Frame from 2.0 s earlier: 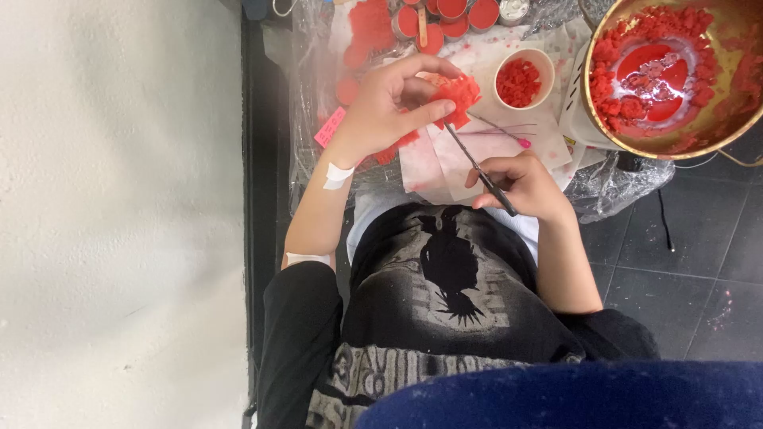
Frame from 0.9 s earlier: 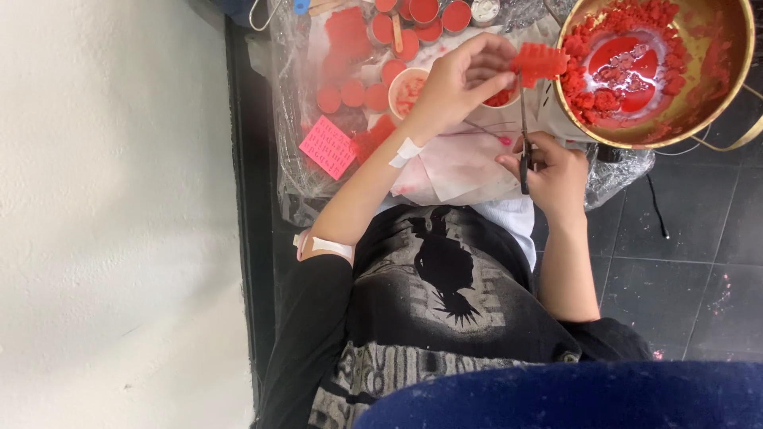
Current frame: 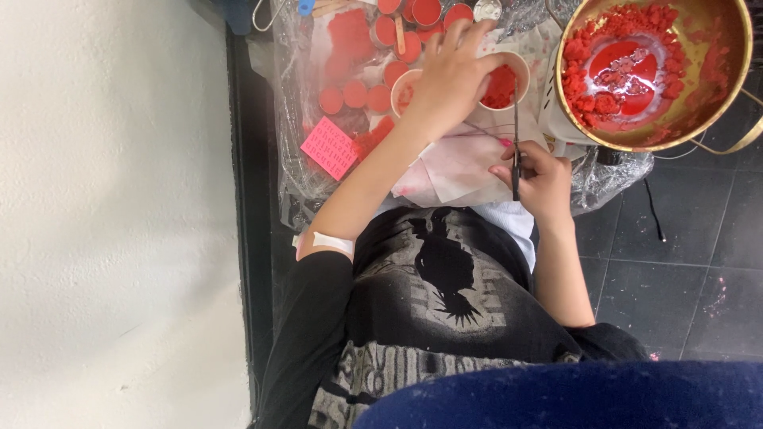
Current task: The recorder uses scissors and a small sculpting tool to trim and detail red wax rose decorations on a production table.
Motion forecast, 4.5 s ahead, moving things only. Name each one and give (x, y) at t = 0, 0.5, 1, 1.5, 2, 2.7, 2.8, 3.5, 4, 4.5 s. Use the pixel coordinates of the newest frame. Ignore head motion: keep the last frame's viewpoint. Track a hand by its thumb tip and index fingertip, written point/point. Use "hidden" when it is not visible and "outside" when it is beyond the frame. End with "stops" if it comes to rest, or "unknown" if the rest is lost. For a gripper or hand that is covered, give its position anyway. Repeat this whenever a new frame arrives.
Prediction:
black-handled scissors: (516, 153) (518, 153) (471, 157) (483, 131) (485, 127) (504, 160) (503, 162) (497, 159) (500, 156) (505, 152)
red molded wax sheet: (515, 57) (507, 51) (449, 82) (418, 49) (408, 118) (451, 167) (452, 167) (445, 166) (448, 165) (453, 162)
paper cup with sparse wax shavings: (409, 93) (409, 93) (409, 93) (409, 93) (409, 93) (409, 93) (409, 93) (407, 100) (415, 102) (429, 103)
left hand: (486, 80)/(503, 60) (495, 64)/(494, 51) (435, 101)/(433, 74) (420, 72)/(412, 43) (408, 135)/(395, 109) (418, 118)/(423, 111) (417, 110)/(418, 104) (426, 118)/(425, 111) (418, 113)/(411, 106) (425, 87)/(420, 80)
right hand: (490, 167)/(510, 156) (489, 174)/(504, 161) (456, 196)/(456, 173) (453, 150)/(461, 139) (438, 142)/(461, 123) (464, 170)/(482, 154) (464, 170)/(482, 156) (456, 171)/(475, 155) (459, 170)/(477, 154) (464, 166)/(481, 151)

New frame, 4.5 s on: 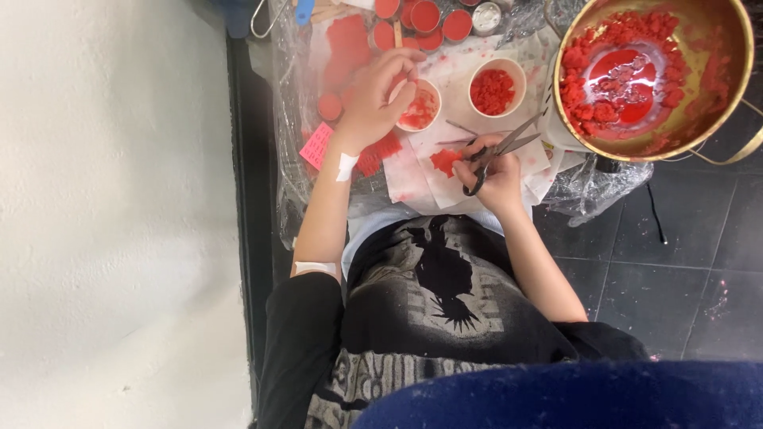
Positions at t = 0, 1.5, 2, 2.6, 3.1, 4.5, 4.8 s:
black-handled scissors: (497, 150) (498, 124) (484, 138) (444, 165) (446, 163) (444, 172) (440, 172)
red molded wax sheet: (446, 161) (428, 135) (415, 126) (432, 139) (432, 141) (403, 120) (395, 108)
paper cup with sparse wax shavings: (416, 105) (432, 113) stops
left hand: (414, 88)/(408, 81) (427, 143)/(425, 120) (412, 132)/(404, 118) (429, 141)/(417, 136) (432, 142)/(421, 134) (413, 124)/(399, 95) (407, 118)/(393, 82)
right hand: (457, 165)/(474, 150) (449, 146)/(470, 126) (478, 170)/(457, 148) (432, 209)/(433, 191) (431, 202)/(439, 192) (433, 205)/(449, 200) (434, 208)/(447, 201)

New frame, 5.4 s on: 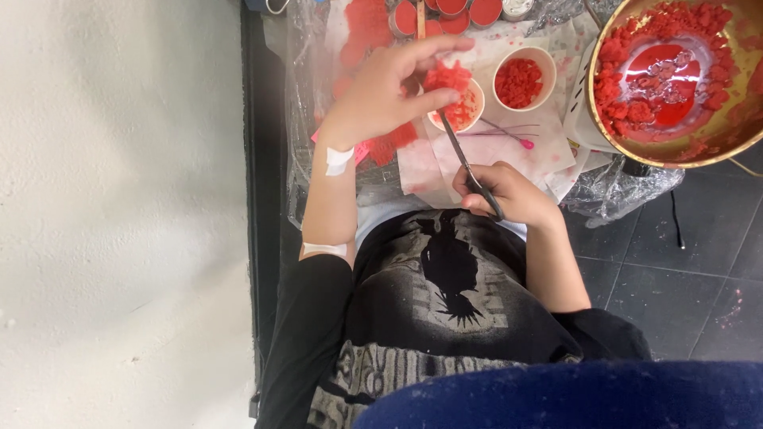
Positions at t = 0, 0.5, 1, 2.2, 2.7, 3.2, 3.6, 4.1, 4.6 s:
black-handled scissors: (465, 164) (476, 160) (474, 160) (483, 152) (492, 112) (476, 108) (468, 117) (459, 145) (478, 136)
red molded wax sheet: (447, 82) (467, 74) (474, 83) (475, 62) (438, 106) (426, 118) (418, 101) (434, 92) (427, 77)
left hand: (454, 100)/(467, 45) (456, 81)/(466, 20) (462, 91)/(477, 34) (469, 72)/(475, 17) (445, 119)/(434, 80) (433, 126)/(425, 91) (425, 107)/(425, 75) (442, 89)/(461, 85) (455, 87)/(458, 74)
right hand: (462, 205)/(473, 198) (469, 198)/(479, 196) (481, 202)/(477, 198) (472, 190)/(482, 189) (456, 133)/(461, 115) (445, 131)/(449, 130) (445, 138)/(442, 140) (442, 168)/(439, 175) (475, 159)/(461, 175)

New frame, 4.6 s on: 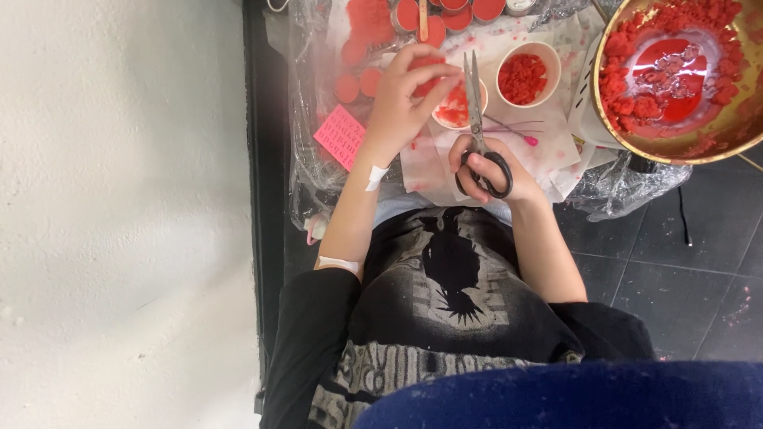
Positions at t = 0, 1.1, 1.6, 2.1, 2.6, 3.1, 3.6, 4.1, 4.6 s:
black-handled scissors: (477, 133) (482, 142) (516, 108) (513, 102) (520, 106) (477, 155) (475, 159) (474, 157) (484, 168)
red molded wax sheet: (426, 74) (426, 86) (433, 107) (438, 119) (446, 104) (430, 82) (434, 88) (437, 90) (443, 97)
left hand: (453, 84)/(456, 70) (447, 106)/(455, 87) (440, 113)/(438, 75) (449, 119)/(437, 74) (450, 114)/(435, 67) (439, 83)/(448, 55) (448, 90)/(458, 64) (449, 91)/(461, 65) (452, 87)/(462, 69)
right hand: (474, 156)/(459, 172) (496, 160)/(458, 171) (470, 122)/(474, 108) (464, 118)/(471, 112) (470, 118)/(478, 114) (456, 192)/(464, 180) (457, 187)/(470, 176) (457, 186)/(470, 175) (469, 206)/(479, 193)

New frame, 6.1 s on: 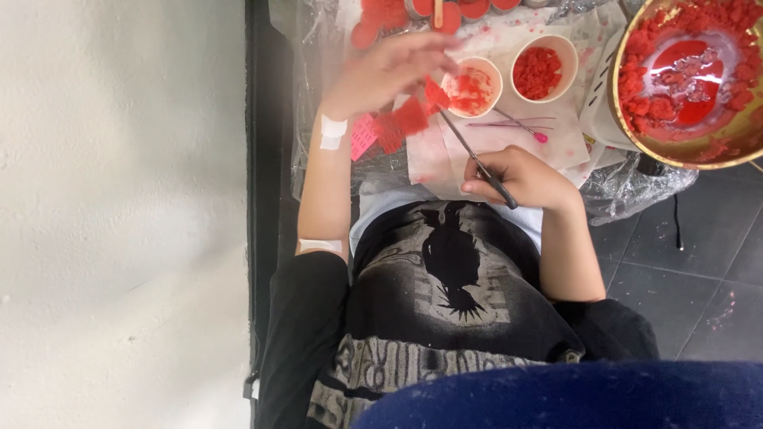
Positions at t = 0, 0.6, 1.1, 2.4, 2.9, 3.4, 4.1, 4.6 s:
black-handled scissors: (472, 156) (438, 155) (442, 143) (413, 122) stops
pink tweezers: (515, 124) (515, 124) (515, 124) (529, 147) (527, 145) (528, 147) (523, 163) (520, 164)
tiny red wax piece: (436, 94) (403, 97) (404, 110) (459, 152) (462, 157) (467, 160) (466, 151) (470, 149)
left hand: (439, 60)/(457, 43) (397, 113)/(398, 101) (394, 112)/(395, 104) (453, 162)/(459, 147) (457, 169)/(458, 152) (457, 171)/(464, 152) (460, 155)/(451, 133) (466, 156)/(456, 135)
right hand: (465, 190)/(476, 191) (432, 182)/(441, 186) (450, 181)/(447, 146) (509, 151)/(506, 145) (501, 147)/(504, 146) (500, 148)/(504, 151) (490, 149)/(500, 155) (491, 148)/(499, 154)

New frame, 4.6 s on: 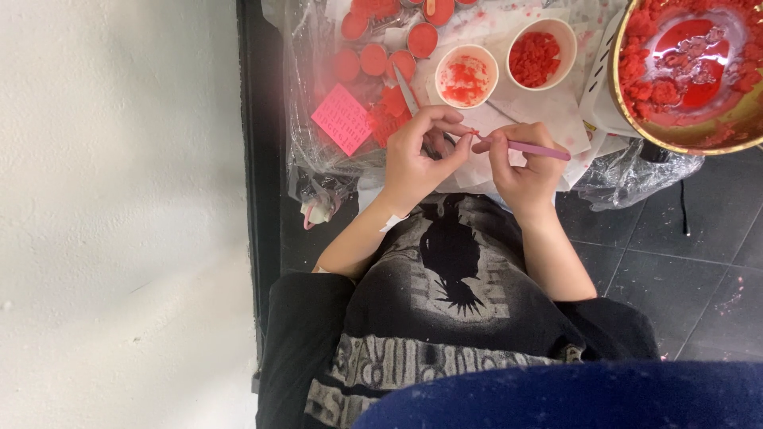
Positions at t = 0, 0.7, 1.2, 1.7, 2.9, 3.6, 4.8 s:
pink tweezers: (525, 147) (537, 134) (534, 139) (537, 137) (543, 126) (535, 123) (468, 125)
left hand: (468, 140)/(457, 118) (463, 138)/(463, 120) (467, 139)/(464, 118) (459, 134)/(455, 117) (492, 111)/(494, 88) (463, 75)/(452, 73) (388, 105)/(381, 96)
right hand: (494, 131)/(502, 137) (511, 128)/(515, 128) (503, 131)/(513, 130) (510, 129)/(519, 129) (524, 123)/(533, 113) (519, 120)/(526, 111) (440, 157)/(441, 140)

